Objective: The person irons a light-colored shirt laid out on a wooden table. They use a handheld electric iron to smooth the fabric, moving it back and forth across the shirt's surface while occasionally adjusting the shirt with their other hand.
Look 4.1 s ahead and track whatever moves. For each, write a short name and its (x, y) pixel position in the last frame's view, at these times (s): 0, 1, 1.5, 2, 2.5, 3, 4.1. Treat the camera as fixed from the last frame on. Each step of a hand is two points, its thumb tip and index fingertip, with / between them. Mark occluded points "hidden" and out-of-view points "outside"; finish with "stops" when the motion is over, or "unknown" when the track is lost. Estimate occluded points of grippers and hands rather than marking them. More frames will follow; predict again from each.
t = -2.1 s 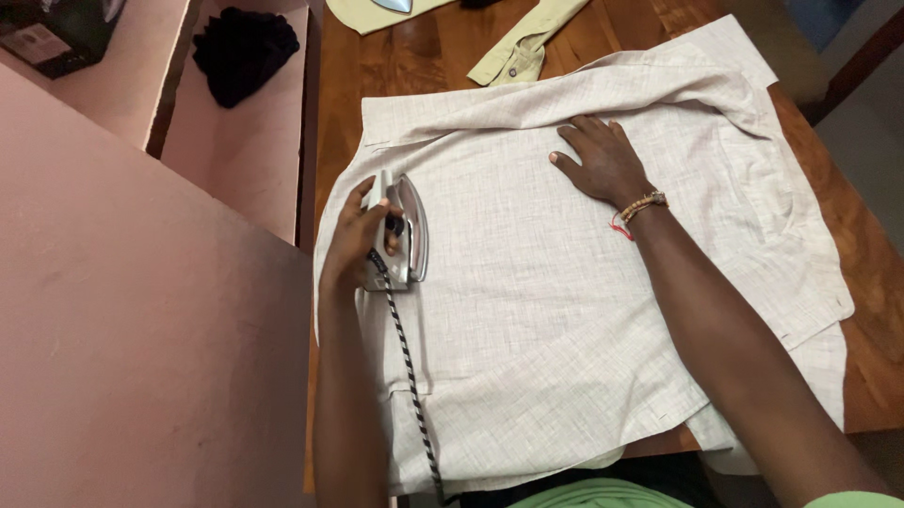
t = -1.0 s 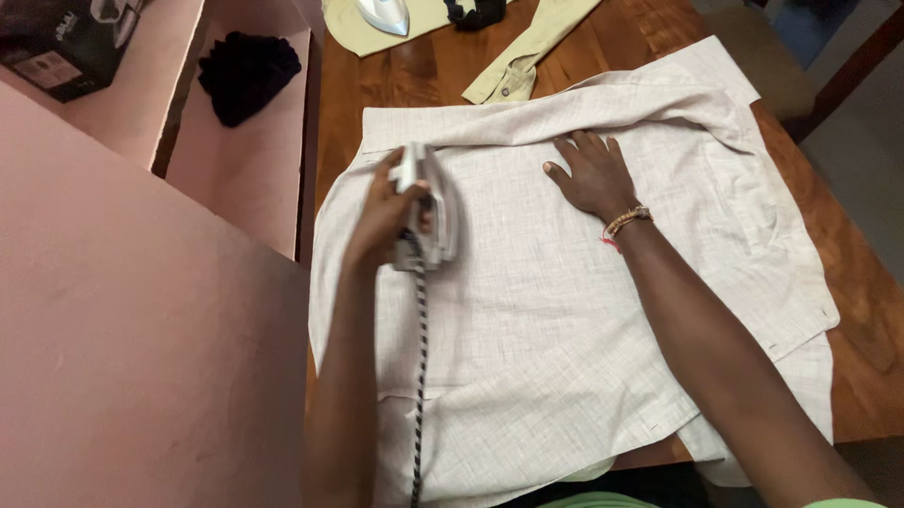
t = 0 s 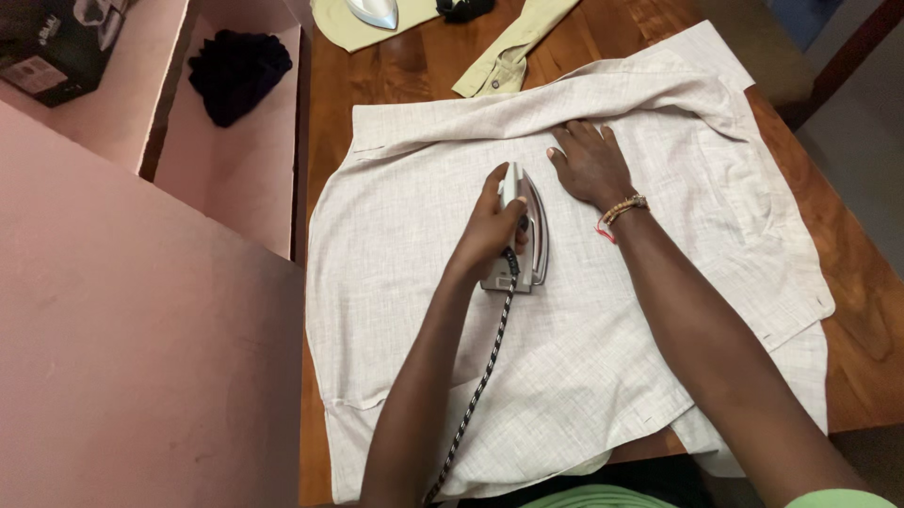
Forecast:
white and chrome electric iron with striped cord: (518, 230) (420, 256) (374, 275) (328, 284) (387, 269) (541, 282) (448, 296)
left hand: (523, 202)/(504, 166) (414, 228)/(393, 198) (365, 249)/(345, 221) (316, 260)/(302, 233) (382, 249)/(359, 210) (550, 258)/(539, 213) (446, 273)/(429, 235)

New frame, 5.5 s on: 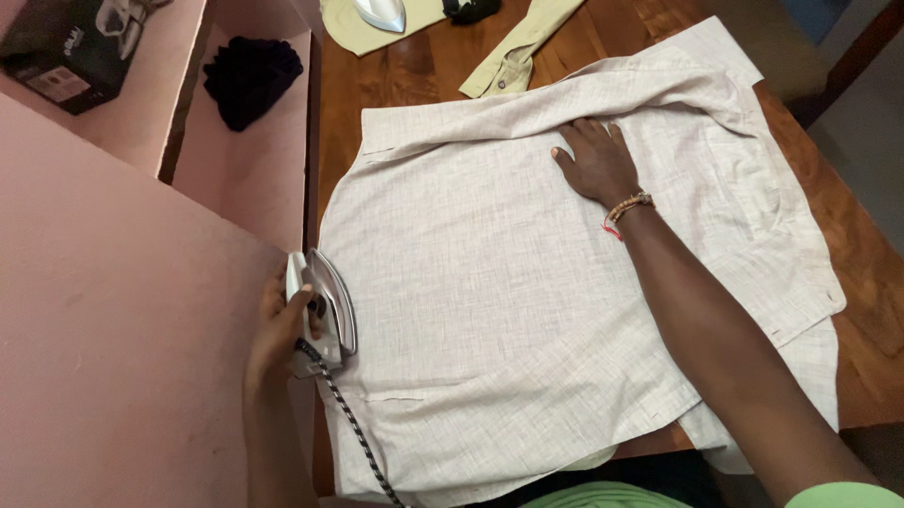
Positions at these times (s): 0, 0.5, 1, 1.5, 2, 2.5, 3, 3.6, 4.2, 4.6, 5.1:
white and chrome electric iron with striped cord: (321, 312) (456, 281) (570, 262) (547, 230) (473, 203) (388, 227) (333, 247) (452, 222) (545, 273) (489, 252) (367, 251)
left hand: (310, 288)/(295, 260) (452, 263)/(435, 218) (578, 233)/(571, 193) (556, 200)/(540, 162) (474, 174)/(457, 143) (377, 200)/(358, 175) (318, 221)/(307, 198) (452, 210)/(438, 160) (559, 253)/(568, 208) (502, 226)/(492, 189) (361, 219)/(347, 194)
right hand: (552, 152)/(560, 128) (551, 152)/(558, 127) (581, 113)/(579, 111) (570, 126)/(572, 126) (565, 135)/(570, 132) (563, 138)/(569, 135) (562, 140)/(567, 134) (560, 141)/(565, 134) (563, 141)/(567, 134) (568, 139)/(574, 123) (565, 138)/(571, 119)

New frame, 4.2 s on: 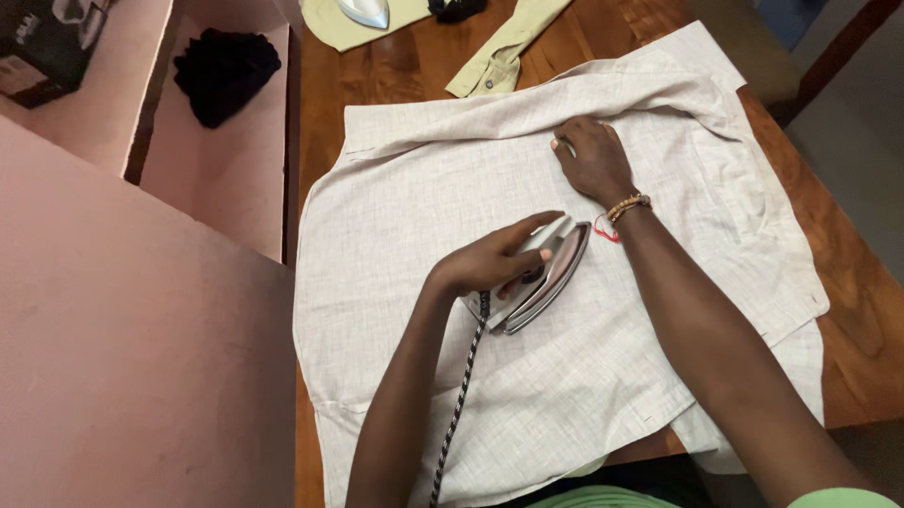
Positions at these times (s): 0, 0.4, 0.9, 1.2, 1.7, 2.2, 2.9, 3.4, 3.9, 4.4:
white and chrome electric iron with striped cord: (535, 275) (479, 254) (354, 252) (337, 255) (372, 246) (512, 289) (499, 266) (445, 248) (396, 238) (355, 244)
left hand: (550, 256)/(558, 210) (491, 228)/(482, 191) (348, 220)/(333, 195) (326, 221)/(313, 198) (382, 239)/(370, 185) (514, 294)/(532, 249) (514, 240)/(506, 222) (454, 215)/(433, 194) (388, 202)/(366, 184) (339, 204)/(312, 195)

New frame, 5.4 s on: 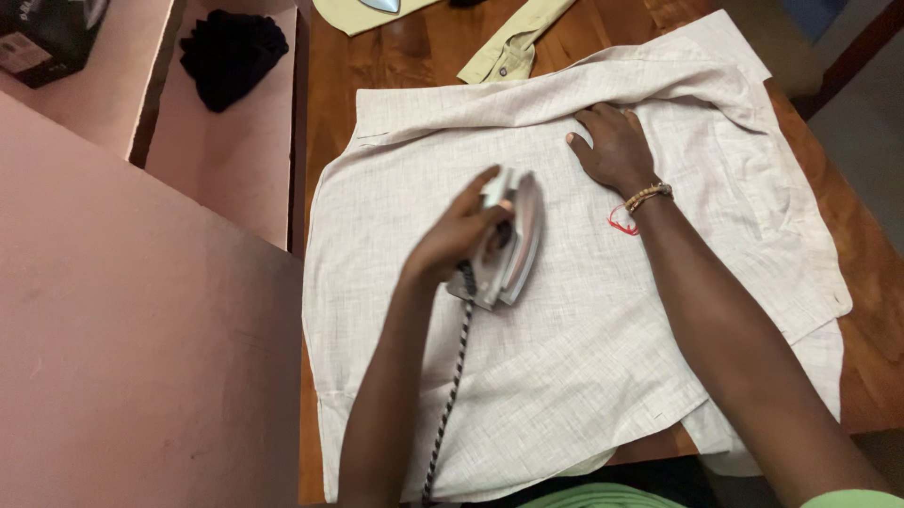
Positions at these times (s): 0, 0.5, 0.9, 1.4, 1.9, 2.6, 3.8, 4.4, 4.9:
white and chrome electric iron with striped cord: (500, 237) (507, 240) (459, 223) (388, 226) (347, 233) (463, 236) (459, 219) (512, 195) (582, 155)
left hand: (508, 208)/(493, 169) (522, 211)/(504, 170) (457, 186)/(435, 152) (369, 186)/(341, 163) (323, 195)/(294, 177) (438, 187)/(430, 164) (388, 216)/(375, 199) stops
right hand: (565, 137)/(572, 113) (566, 136)/(573, 112) (567, 135)/(573, 112) (567, 136)/(574, 113) (565, 137)/(572, 114) (565, 137)/(572, 115) (465, 225)/(456, 180) (529, 201)/(515, 157) (604, 159)/(592, 120)

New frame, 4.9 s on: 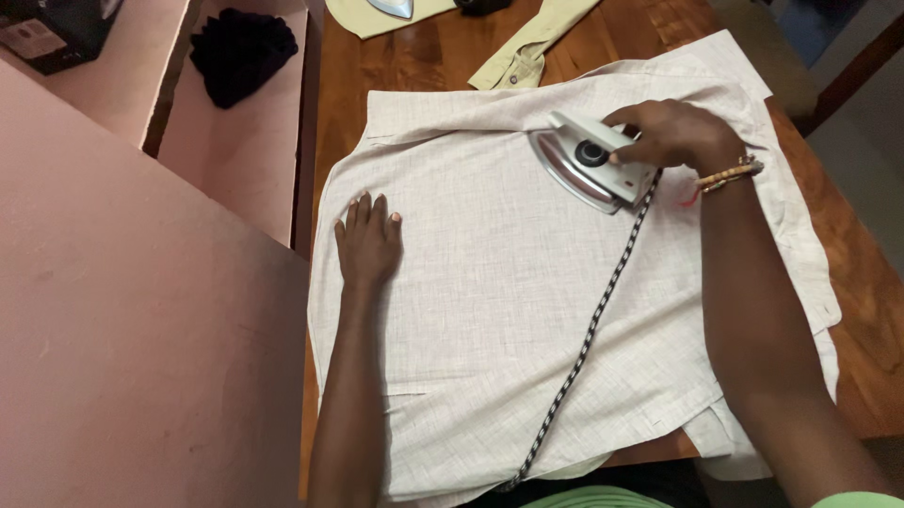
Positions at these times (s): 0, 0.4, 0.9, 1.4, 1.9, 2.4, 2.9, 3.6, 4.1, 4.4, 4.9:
white and chrome electric iron with striped cord: (593, 161) (652, 128) (632, 151) (487, 293) (462, 334) (437, 323) (437, 289) (448, 296) (450, 282) (450, 263) (466, 257)
right hand: (615, 165)/(604, 127) (679, 125)/(675, 97) (640, 138)/(642, 120) (493, 267)/(480, 258) (467, 317)/(466, 307) (451, 306)/(419, 295) (418, 290)/(434, 266) (420, 299)/(450, 274) (417, 286)/(451, 263) (416, 262)/(455, 244) (428, 250)/(467, 238)

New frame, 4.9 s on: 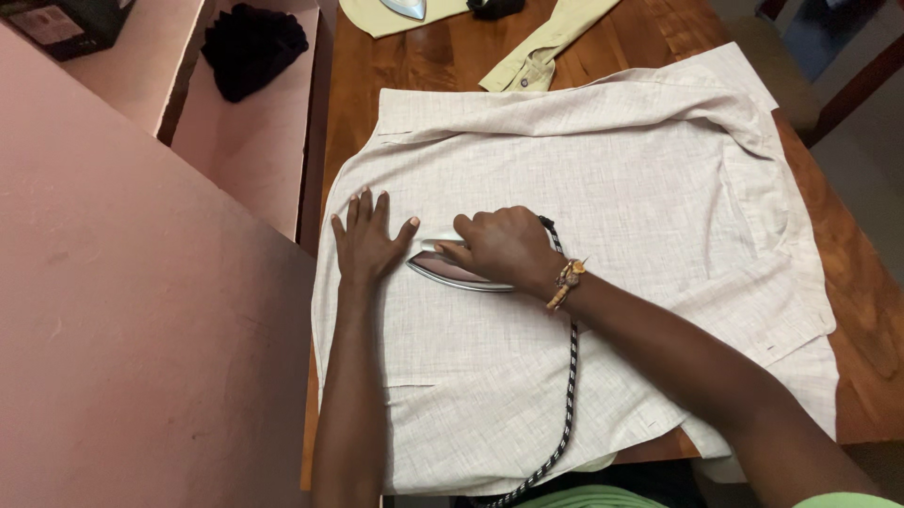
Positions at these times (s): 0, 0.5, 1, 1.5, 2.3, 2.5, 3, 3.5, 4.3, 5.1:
white and chrome electric iron with striped cord: (473, 260) (503, 265) (505, 240) (518, 234) (554, 202) (559, 199) (582, 206) (603, 204) (632, 174) (648, 160)
right hand: (436, 251)/(474, 241) (470, 250)/(508, 251) (469, 219)/(510, 227) (488, 210)/(524, 217) (526, 166)/(562, 185) (532, 165)/(569, 183) (557, 167)/(596, 190) (582, 166)/(618, 184) (614, 132)/(642, 155) (633, 119)/(664, 144)

